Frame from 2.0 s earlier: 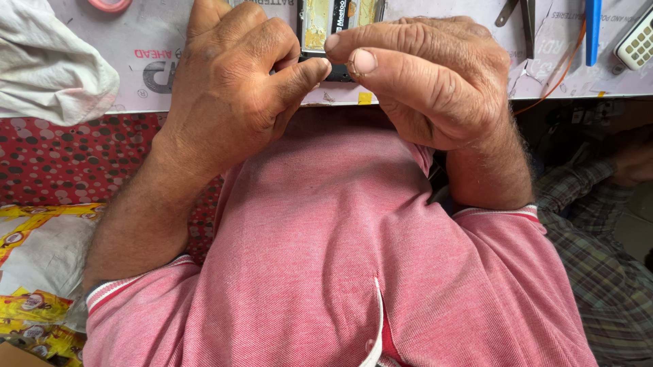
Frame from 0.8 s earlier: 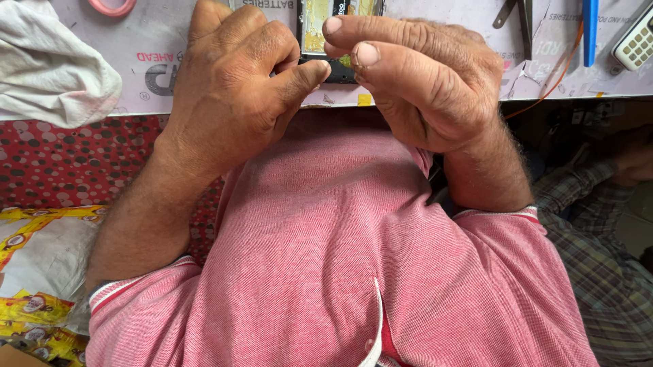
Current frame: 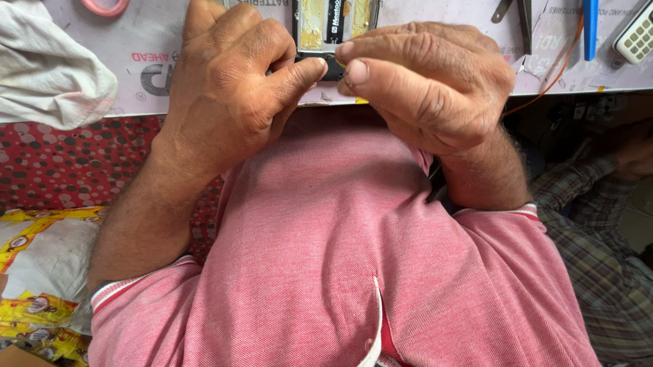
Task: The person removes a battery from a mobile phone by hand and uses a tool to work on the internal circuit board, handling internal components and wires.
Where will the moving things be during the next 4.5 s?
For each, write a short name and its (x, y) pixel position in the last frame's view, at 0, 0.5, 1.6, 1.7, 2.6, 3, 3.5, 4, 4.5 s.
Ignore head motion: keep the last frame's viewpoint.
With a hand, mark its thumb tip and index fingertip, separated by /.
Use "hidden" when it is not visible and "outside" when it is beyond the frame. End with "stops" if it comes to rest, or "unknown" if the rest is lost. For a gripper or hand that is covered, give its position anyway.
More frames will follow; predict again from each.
left hand: (309, 82)/(308, 80) (313, 80)/(300, 82) (309, 82)/(298, 81) (312, 80)/(298, 82) (316, 81)/(298, 83) (316, 80)/(292, 81) (310, 78)/(299, 81) stops
right hand: (343, 78)/(350, 68) (337, 78)/(357, 61) (358, 67)/(350, 50) (364, 69)/(355, 51) (342, 70)/(358, 43) (354, 64)/(362, 58) (351, 72)/(351, 62) (352, 72)/(341, 68) (350, 75)/(348, 61)

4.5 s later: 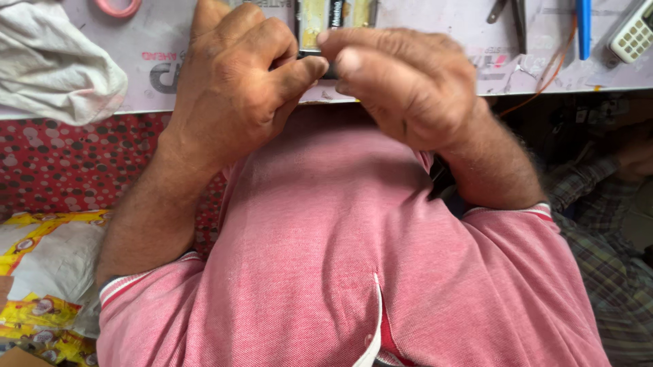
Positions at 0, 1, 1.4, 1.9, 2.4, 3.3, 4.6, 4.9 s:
opened black smartphone: (335, 18) outside (319, 3) (342, 39) (342, 26) (344, 25) (338, 34) (327, 31)
yellow-green precision screwdriver: hidden outside (510, 1) (402, 24) (413, 21) (424, 25) (436, 30) (443, 41)
left hand: (314, 77)/(304, 78) (307, 90)/(312, 77) (314, 85)/(308, 68) (314, 58)/(321, 35) (336, 67)/(330, 55) (339, 61)/(325, 61) (326, 67)/(314, 45) (287, 74)/(290, 50)
right hand: (347, 70)/(344, 54) (513, 1)/outside (527, 5)/outside (468, 5)/outside outside (428, 18)/outside (432, 27)/outside (433, 39)/outside

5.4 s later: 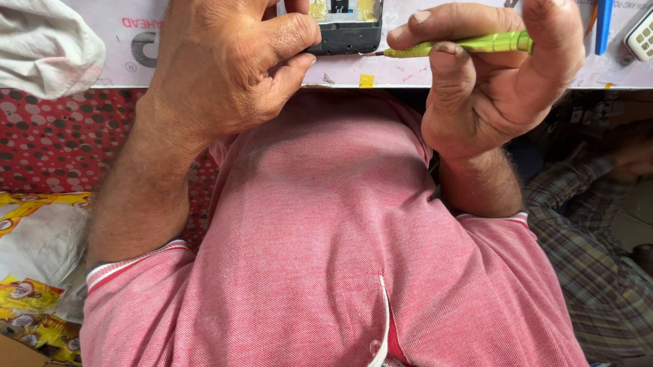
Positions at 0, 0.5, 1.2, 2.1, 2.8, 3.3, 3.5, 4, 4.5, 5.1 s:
yellow-green precision screwdriver: (461, 46) (440, 40) (429, 34) (382, 60) (379, 61) (377, 62) (378, 60) (376, 62) (369, 65) (372, 66)
right hand: (446, 50)/outside (425, 44)/outside (413, 36)/outside (366, 82)/(404, 53) (388, 68)/(387, 66) (363, 91)/(395, 66) (384, 62)/(397, 42) (353, 108)/(393, 61) (352, 85)/(379, 65) (368, 65)/(390, 53)

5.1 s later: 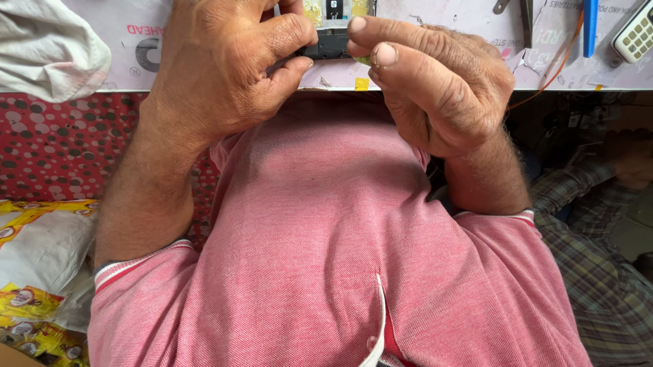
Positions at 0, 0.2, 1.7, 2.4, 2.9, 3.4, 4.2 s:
opened black smartphone: (335, 17) (339, 17) (339, 22) (340, 20) (347, 14) outside outside
left hand: (299, 67)/(301, 44) (296, 68)/(301, 43) (300, 70)/(300, 45) (299, 70)/(302, 46) (306, 72)/(302, 47) (321, 66)/(319, 36) (321, 69)/(326, 37)
right hand: (361, 61)/(381, 46) (376, 54)/(381, 45) (353, 64)/(374, 49) (367, 64)/(372, 44) (374, 55)/(385, 42) (363, 78)/(351, 59) (369, 60)/(374, 41)

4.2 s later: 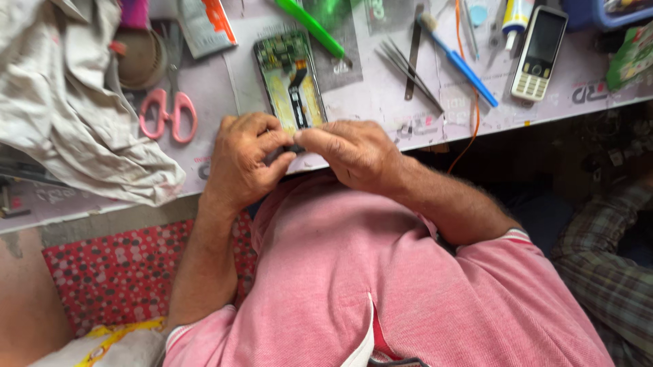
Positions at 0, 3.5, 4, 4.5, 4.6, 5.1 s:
opened black smartphone: (291, 88) (283, 101) stops
bright green utility knife: (310, 26) hidden (333, 89) (346, 74) (353, 73) (363, 83)
left hand: (294, 157)/(290, 139) (273, 150)/(264, 139) (273, 150)/(265, 134) (271, 148)/(263, 133) (270, 148)/(261, 134) (268, 141)/(262, 132)

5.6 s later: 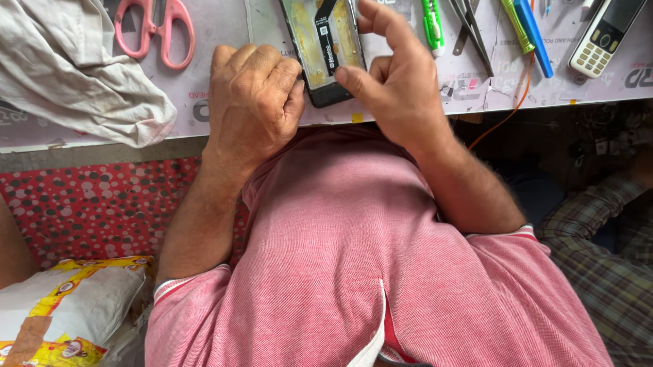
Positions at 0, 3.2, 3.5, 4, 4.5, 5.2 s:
opened black smartphone: (323, 36) (325, 65) (315, 59) (321, 49) (330, 42) (333, 37)
white and orange phone battery: hidden (365, 41) (355, 57) (336, 55) stops
left hand: (298, 83)/(291, 79) (298, 53)/(289, 51) (302, 51)/(297, 39) (299, 68)/(323, 10) (327, 52)/outside (329, 58)/outside
right hand: (342, 71)/(362, 9) (406, 18)/(399, 12) (373, 50)/(376, 17) (346, 52)/(361, 18) (348, 49)/(365, 19) (346, 47)/(372, 26)

